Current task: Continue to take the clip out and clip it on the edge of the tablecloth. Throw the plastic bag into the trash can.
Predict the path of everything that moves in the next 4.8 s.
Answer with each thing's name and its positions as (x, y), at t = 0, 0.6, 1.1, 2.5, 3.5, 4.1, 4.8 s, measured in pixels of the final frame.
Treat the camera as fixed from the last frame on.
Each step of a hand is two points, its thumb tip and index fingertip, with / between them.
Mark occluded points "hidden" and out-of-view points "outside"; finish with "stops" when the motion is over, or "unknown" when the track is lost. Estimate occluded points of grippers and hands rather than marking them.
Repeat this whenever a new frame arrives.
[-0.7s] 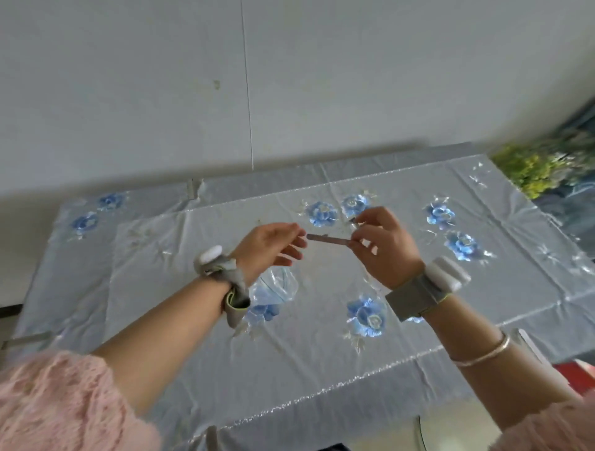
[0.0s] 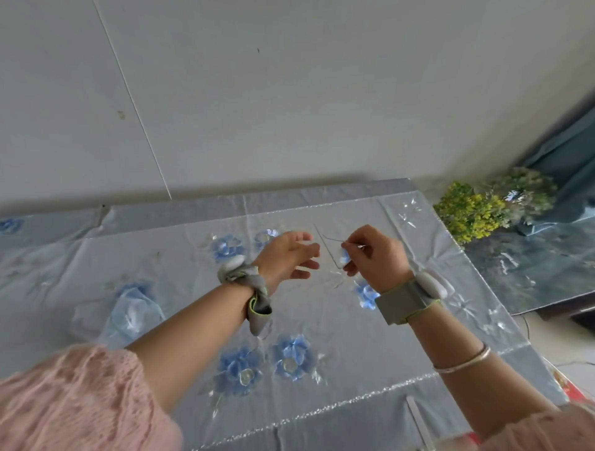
metal tablecloth clip: (330, 245) (332, 241) (330, 204) (330, 186) (336, 191) stops
clear plastic zip bag: (121, 318) (121, 318) (121, 318) (121, 318) (121, 318) (121, 318) (148, 314)
left hand: (318, 245)/(317, 237) (319, 235)/(317, 239) (321, 208)/(320, 207) (320, 186)/(320, 193) (303, 194)/(307, 187) (98, 289)/(109, 272) (133, 323)/(141, 309)
right hand: (345, 245)/(345, 247) (349, 232)/(343, 238) (346, 216)/(344, 217) (334, 189)/(341, 192) (339, 200)/(342, 194) (192, 283)/(195, 271) (195, 285)/(179, 287)

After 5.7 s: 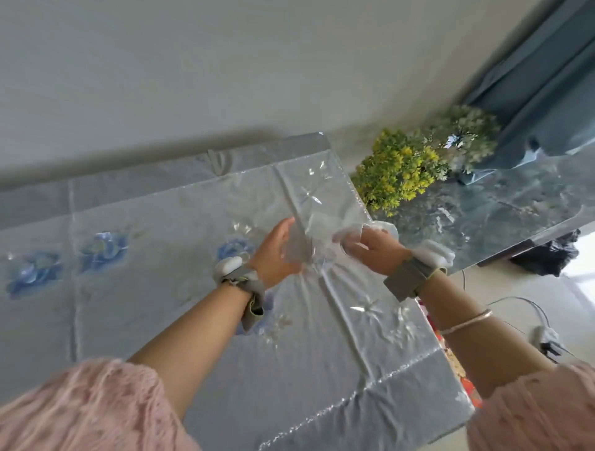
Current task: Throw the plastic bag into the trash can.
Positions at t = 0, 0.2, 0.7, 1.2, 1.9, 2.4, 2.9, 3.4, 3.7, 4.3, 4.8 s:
metal tablecloth clip: hidden hidden hidden hidden hidden (358, 233) (385, 229) (385, 234) (378, 234) (362, 234) (377, 232)
clear plastic zip bag: (335, 237) (350, 231) (355, 238) (334, 239) (311, 249) (285, 206) (296, 209) (296, 209) (296, 209) (296, 209) (252, 217)
left hand: (299, 266)/(291, 222) (305, 249)/(295, 237) (322, 232)/(326, 234) (288, 231)/(293, 232) (263, 228)/(262, 241) (333, 232)/(331, 210) (373, 229)/(363, 228) (373, 230)/(365, 239) (365, 233)/(354, 240) (342, 234)/(336, 239) (232, 247)/(227, 206)
right hand: (344, 242)/(341, 249) (356, 242)/(356, 245) (355, 245)/(346, 241) (323, 242)/(320, 240) (337, 257)/(341, 264) (371, 237)/(372, 240) (389, 225)/(401, 246) (388, 236)/(397, 238) (368, 228)/(384, 241) (374, 226)/(383, 247) (314, 241)/(316, 228)

